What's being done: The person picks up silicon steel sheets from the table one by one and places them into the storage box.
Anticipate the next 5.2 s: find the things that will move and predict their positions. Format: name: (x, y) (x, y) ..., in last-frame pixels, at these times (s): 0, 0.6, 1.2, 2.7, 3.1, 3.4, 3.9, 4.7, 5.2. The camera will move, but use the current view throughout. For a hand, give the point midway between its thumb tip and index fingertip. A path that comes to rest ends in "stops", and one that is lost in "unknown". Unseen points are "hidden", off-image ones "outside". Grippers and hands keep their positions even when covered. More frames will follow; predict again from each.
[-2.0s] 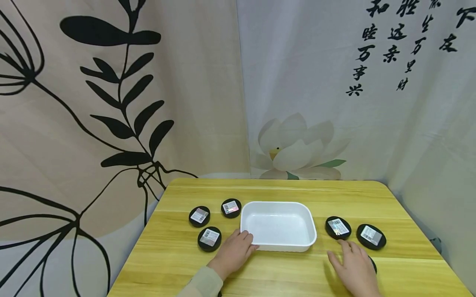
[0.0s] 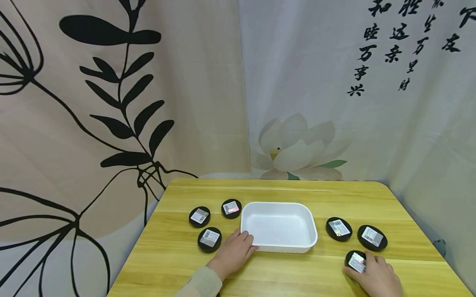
black round steel sheet with label: (358, 263) (357, 263) (353, 259) (345, 248) (343, 245) (340, 243) (337, 241) (333, 238) (330, 235)
right hand: (350, 262) (350, 264) (348, 259) (340, 247) (338, 243) (336, 241) (333, 240) (330, 236) (328, 234)

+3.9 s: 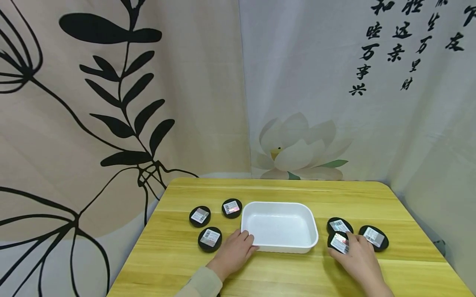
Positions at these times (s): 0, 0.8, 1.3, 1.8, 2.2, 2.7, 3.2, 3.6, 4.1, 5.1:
black round steel sheet with label: (339, 243) (337, 240) (334, 237) (332, 234) (329, 232) (323, 227) (318, 222) (314, 218) (309, 217) (296, 218)
right hand: (334, 240) (331, 237) (329, 234) (325, 231) (323, 229) (318, 225) (313, 220) (308, 216) (304, 216) (290, 216)

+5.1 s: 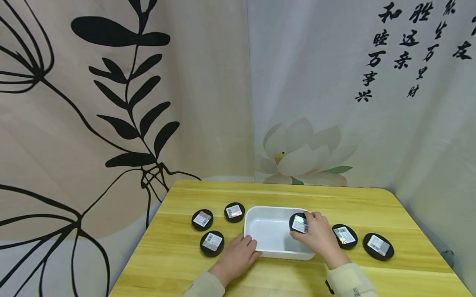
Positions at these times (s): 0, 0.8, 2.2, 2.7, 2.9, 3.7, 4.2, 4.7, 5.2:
black round steel sheet with label: (300, 224) (292, 224) (279, 220) (272, 222) (271, 221) (265, 221) (263, 222) stops
right hand: (294, 222) (286, 223) (272, 219) (264, 222) (263, 221) (257, 221) (255, 222) stops

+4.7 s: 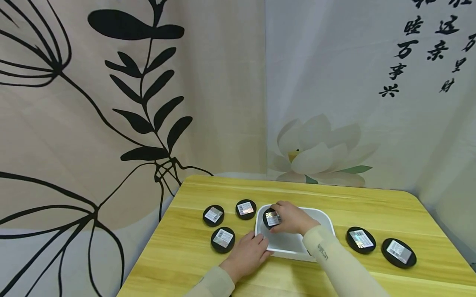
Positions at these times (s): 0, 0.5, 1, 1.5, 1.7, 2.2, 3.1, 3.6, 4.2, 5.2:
right hand: (266, 219) (264, 221) (262, 224) (262, 226) (262, 227) (262, 228) (263, 228) (265, 224) (269, 222) (287, 225)

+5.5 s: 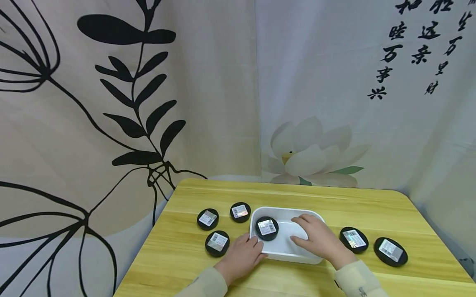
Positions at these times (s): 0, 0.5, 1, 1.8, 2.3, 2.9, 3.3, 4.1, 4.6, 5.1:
right hand: (287, 228) (305, 228) (320, 231) (338, 233) (342, 234) stops

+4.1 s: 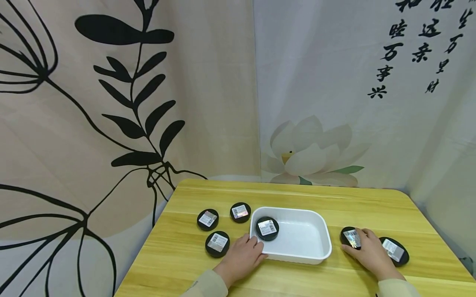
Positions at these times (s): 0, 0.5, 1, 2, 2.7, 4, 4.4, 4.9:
black round steel sheet with label: (353, 238) (354, 239) (353, 240) (352, 239) (353, 236) (344, 228) (338, 225) (329, 222)
right hand: (343, 235) (344, 235) (345, 236) (343, 236) (344, 234) (336, 226) (330, 223) (321, 221)

